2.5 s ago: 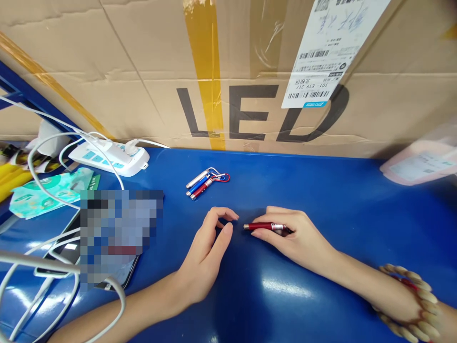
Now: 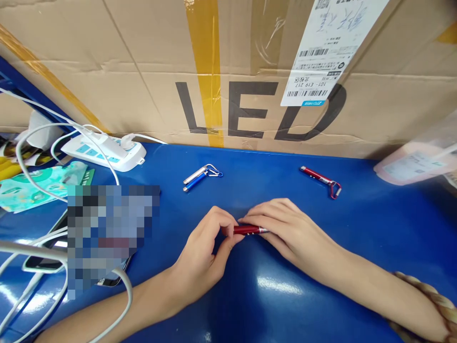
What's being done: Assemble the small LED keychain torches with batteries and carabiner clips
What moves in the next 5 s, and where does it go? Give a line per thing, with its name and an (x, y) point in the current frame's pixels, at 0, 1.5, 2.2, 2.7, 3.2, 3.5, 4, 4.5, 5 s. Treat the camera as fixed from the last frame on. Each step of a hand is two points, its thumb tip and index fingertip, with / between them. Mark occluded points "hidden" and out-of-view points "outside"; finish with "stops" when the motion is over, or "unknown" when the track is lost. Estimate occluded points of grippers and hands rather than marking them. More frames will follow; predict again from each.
red keychain torch: (249, 230) (256, 229) (258, 236) (258, 233) (257, 233) (256, 234) (256, 234) (254, 234) (252, 222)
left hand: (232, 230)/(232, 239) (219, 215)/(233, 214) (221, 214)/(234, 219) (225, 218)/(236, 220) (225, 219)/(236, 223) (227, 218)/(236, 222) (225, 217)/(236, 222) (225, 218)/(236, 222) (226, 215)/(231, 213)
right hand: (254, 230)/(239, 229) (246, 236)/(241, 234) (243, 248)/(243, 241) (244, 240)/(239, 235) (244, 239)/(241, 235) (244, 241)/(239, 237) (244, 241)/(240, 237) (244, 240)/(238, 234) (252, 222)/(238, 216)

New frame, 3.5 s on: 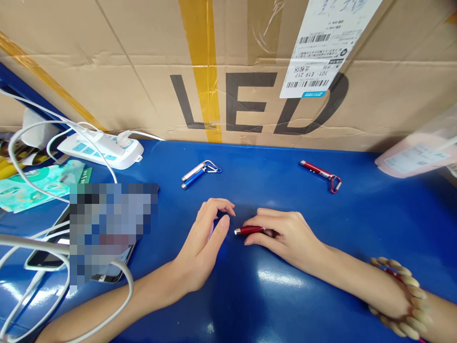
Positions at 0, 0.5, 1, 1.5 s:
red keychain torch: (254, 230) (255, 230) (253, 229) (251, 218)
left hand: (225, 214)/(235, 217) (224, 213)/(235, 218) (224, 214)/(235, 218) (224, 211)/(230, 209)
right hand: (243, 236)/(238, 233) (243, 236)/(239, 233) (243, 236)/(237, 229) (250, 218)/(237, 212)

